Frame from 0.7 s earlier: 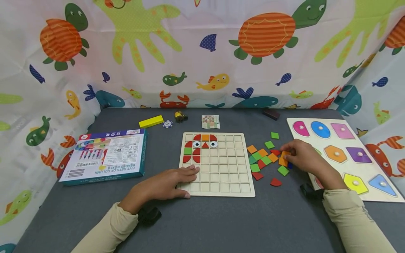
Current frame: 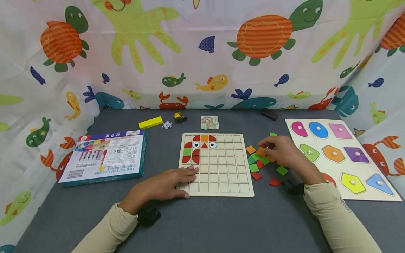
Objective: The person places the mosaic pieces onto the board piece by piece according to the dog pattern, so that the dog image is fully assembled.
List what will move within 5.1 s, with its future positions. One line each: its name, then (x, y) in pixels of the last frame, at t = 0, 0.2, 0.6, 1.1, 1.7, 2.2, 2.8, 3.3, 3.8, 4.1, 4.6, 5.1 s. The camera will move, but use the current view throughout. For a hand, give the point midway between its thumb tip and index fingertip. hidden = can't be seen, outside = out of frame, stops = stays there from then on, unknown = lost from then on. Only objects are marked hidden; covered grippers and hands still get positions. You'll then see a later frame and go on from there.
orange square tile: (261, 151) (250, 150) (224, 154) (208, 156) (203, 160) stops
red quarter-circle tile: (274, 152) (274, 152) (274, 152) (274, 152) (274, 152) (274, 152) (274, 152) (274, 152) (274, 152) (274, 151) (273, 149) (251, 148)
right hand: (261, 148) (250, 148) (226, 151) (209, 152) (204, 157) (205, 156) (236, 147) (265, 149) (275, 151) (274, 153) (270, 148) (251, 145)

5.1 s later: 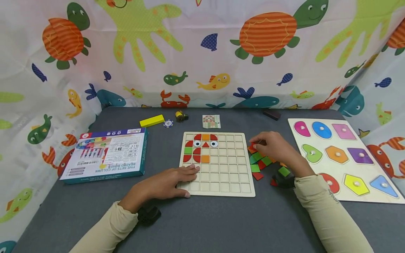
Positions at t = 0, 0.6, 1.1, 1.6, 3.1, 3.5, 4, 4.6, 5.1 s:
red quarter-circle tile: (252, 148) (226, 149) (215, 150) stops
red quarter-circle tile: (261, 164) hidden hidden hidden (261, 165) (263, 165) (260, 151) (242, 153) (224, 157)
right hand: (252, 144) (226, 146) (215, 147) (213, 149) (260, 163) (264, 166) (258, 151) (242, 150) (224, 154)

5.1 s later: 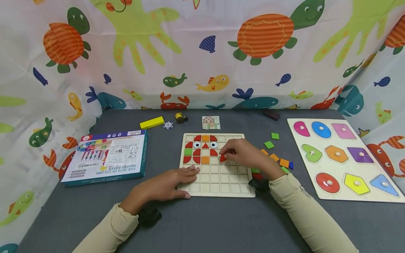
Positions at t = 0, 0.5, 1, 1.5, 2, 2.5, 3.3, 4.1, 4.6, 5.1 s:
red quarter-circle tile: (223, 157) (214, 160) stops
green square tile: (269, 145) (269, 145) (269, 145) (269, 145) (269, 145) (269, 145) (269, 145) (257, 144) (226, 153) (206, 165)
right hand: (224, 155) (215, 156) (214, 158) (212, 156) (230, 152) (251, 147) (268, 145) (256, 143) (228, 150) (207, 161)

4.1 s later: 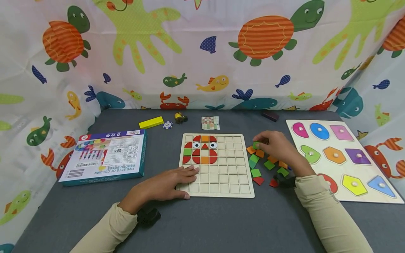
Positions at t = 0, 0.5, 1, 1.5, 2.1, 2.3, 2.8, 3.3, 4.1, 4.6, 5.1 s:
green square tile: (256, 145) (226, 153) (206, 165) (204, 168) stops
green square tile: (254, 159) (254, 159) (254, 159) (254, 159) (254, 159) (254, 159) (254, 159) (260, 161) (219, 170) (204, 176) (204, 177)
right hand: (255, 143) (227, 150) (207, 161) (205, 166) (228, 157) (240, 156) (254, 157) (259, 159) (219, 167) (204, 172) (204, 175)

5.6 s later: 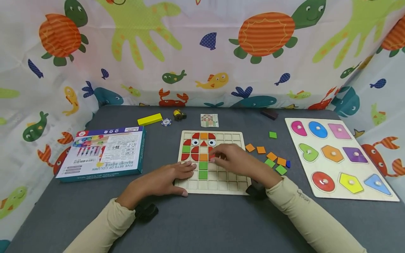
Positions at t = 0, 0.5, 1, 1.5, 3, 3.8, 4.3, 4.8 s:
green square tile: (255, 170) (255, 170) (253, 170) (261, 169) (204, 184) stops
right hand: (212, 159) (249, 160) (253, 167) (259, 168) (204, 180) (206, 181) (235, 149) (248, 146)

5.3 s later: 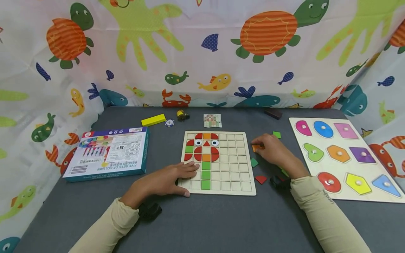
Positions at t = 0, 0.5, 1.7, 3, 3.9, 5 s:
orange square tile: (256, 148) (258, 150) (215, 166) stops
orange square tile: (265, 150) (265, 150) (265, 150) (264, 152) (232, 161) (215, 175)
right hand: (254, 146) (257, 148) (215, 163) (262, 152) (232, 159) (237, 160)

